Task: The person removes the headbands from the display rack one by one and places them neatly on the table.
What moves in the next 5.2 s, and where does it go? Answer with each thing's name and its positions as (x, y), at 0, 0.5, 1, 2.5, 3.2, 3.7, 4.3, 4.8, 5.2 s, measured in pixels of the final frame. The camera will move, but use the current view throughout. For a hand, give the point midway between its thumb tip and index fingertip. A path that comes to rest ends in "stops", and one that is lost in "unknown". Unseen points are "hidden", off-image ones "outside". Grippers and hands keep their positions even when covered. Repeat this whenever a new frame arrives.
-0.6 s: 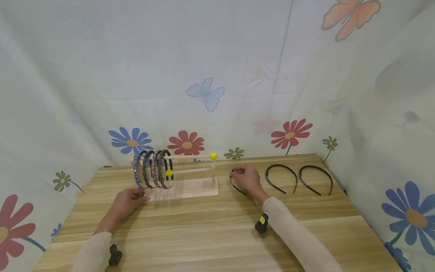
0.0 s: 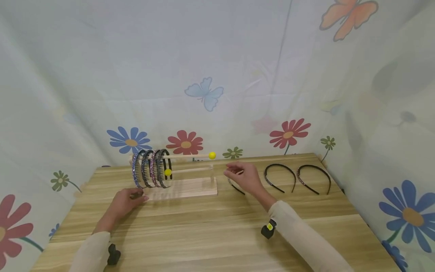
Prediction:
dark toothed headband: (163, 167) (163, 167) (163, 167) (164, 166) (174, 161) (181, 157) (185, 151) (194, 145) (205, 144)
right hand: (220, 169) (202, 173) (179, 172) (158, 178) (169, 171) (177, 167) (181, 161) (190, 154) (201, 152)

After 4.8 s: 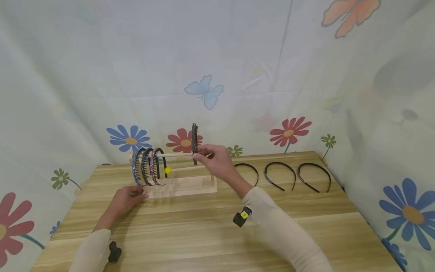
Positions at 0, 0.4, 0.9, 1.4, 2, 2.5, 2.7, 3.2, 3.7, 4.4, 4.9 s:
dark toothed headband: (194, 144) (205, 142) (222, 141) (247, 145) (282, 156) (309, 174) (317, 181) (332, 200) (335, 208) (336, 212) (336, 212)
right hand: (190, 152) (201, 150) (216, 149) (237, 151) (267, 159) (289, 175) (296, 181) (307, 194) (309, 200) stops

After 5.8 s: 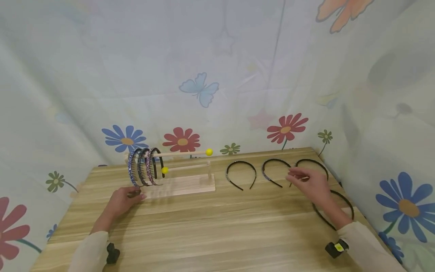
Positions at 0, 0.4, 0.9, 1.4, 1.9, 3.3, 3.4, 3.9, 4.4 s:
pink beaded toothed headband: (154, 165) (154, 165) (154, 165) (154, 165) (154, 165) (154, 164) (156, 164) (164, 157) (173, 152)
right hand: (281, 173) (253, 167) (220, 164) (186, 170) (163, 173) (147, 176) (149, 175) (159, 169) (169, 164)

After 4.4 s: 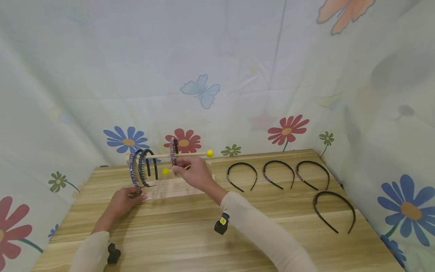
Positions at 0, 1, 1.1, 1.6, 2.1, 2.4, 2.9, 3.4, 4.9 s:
pink beaded toothed headband: (174, 153) (183, 148) (185, 147) (197, 144) (209, 142) (220, 143) (238, 148) (255, 158) (291, 200)
right hand: (170, 165) (179, 158) (181, 156) (192, 152) (204, 149) (212, 150) (226, 153) (239, 161) (270, 195)

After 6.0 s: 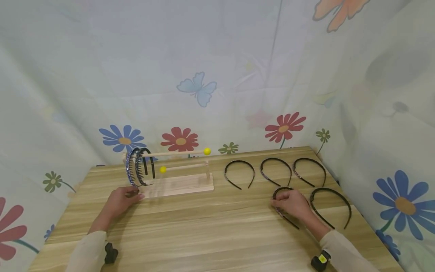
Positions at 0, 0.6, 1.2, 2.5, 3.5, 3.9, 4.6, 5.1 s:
black beaded toothed headband: (145, 165) (145, 165) (145, 165) (145, 165) (145, 165) (144, 164) (151, 159) (161, 155)
right hand: (267, 200) (267, 197) (251, 179) (163, 173) (136, 176) (135, 177) (145, 170) (156, 166)

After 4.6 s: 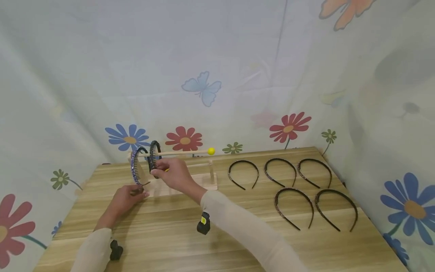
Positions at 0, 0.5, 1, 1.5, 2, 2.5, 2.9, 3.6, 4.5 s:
black beaded toothed headband: (155, 158) (165, 155) (170, 151) (177, 147) (191, 141) (207, 139) (216, 141) (231, 157) (246, 186)
right hand: (150, 169) (161, 165) (165, 163) (172, 158) (185, 150) (201, 146) (209, 148) (218, 161) (228, 183)

